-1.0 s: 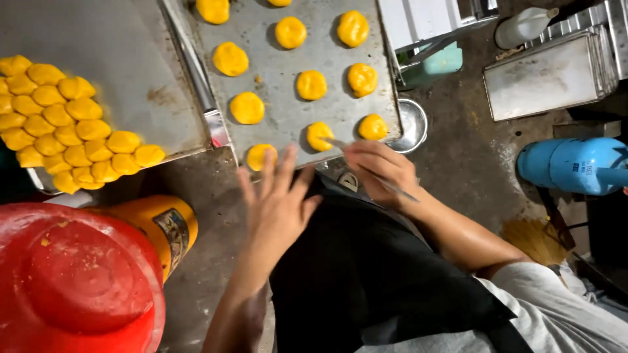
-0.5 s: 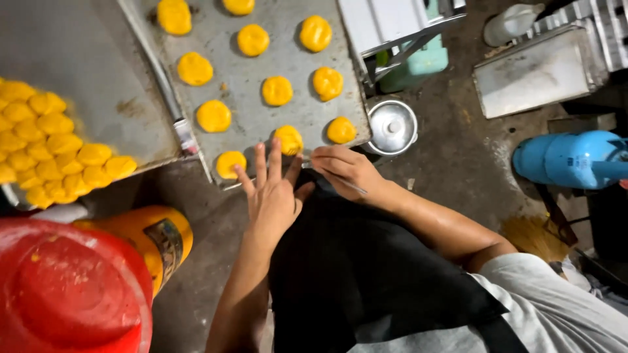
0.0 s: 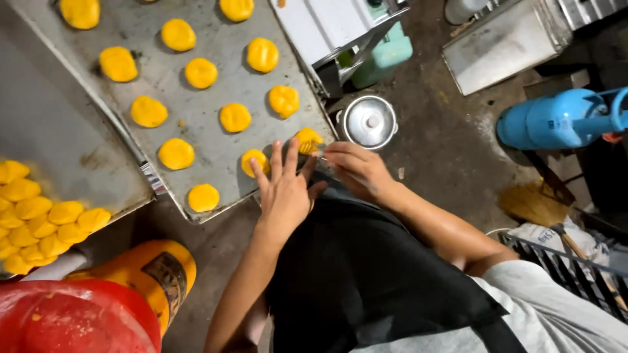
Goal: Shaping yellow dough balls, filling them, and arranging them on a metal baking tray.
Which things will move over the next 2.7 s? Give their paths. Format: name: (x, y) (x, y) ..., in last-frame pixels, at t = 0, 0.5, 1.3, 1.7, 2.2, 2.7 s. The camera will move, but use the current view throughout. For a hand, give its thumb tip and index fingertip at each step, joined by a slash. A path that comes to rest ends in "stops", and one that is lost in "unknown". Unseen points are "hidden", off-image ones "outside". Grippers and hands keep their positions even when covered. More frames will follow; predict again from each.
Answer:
metal fork: (339, 168) (317, 107) (244, 127) (240, 132) (203, 86) (263, 62)
left hand: (326, 185)/(315, 155) (300, 152)/(290, 119) (253, 162)/(236, 135) (240, 163)/(235, 138) (210, 122)/(200, 94) (82, 191)/(71, 182)
right hand: (333, 161)/(328, 158) (307, 109)/(303, 106) (233, 124)/(227, 120) (233, 128)/(226, 126) (191, 89)/(188, 85) (262, 64)/(258, 62)

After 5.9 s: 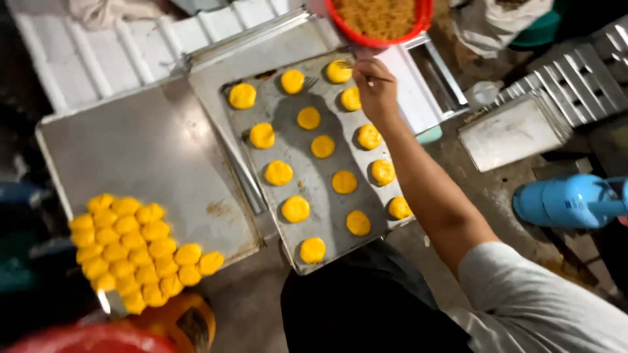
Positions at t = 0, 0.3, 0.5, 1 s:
metal fork: (365, 75) (414, 49) (451, 32) outside
right hand: (358, 72)/(357, 67) (401, 54)/(397, 41) (440, 30)/(439, 26) (415, 11)/(423, 5)

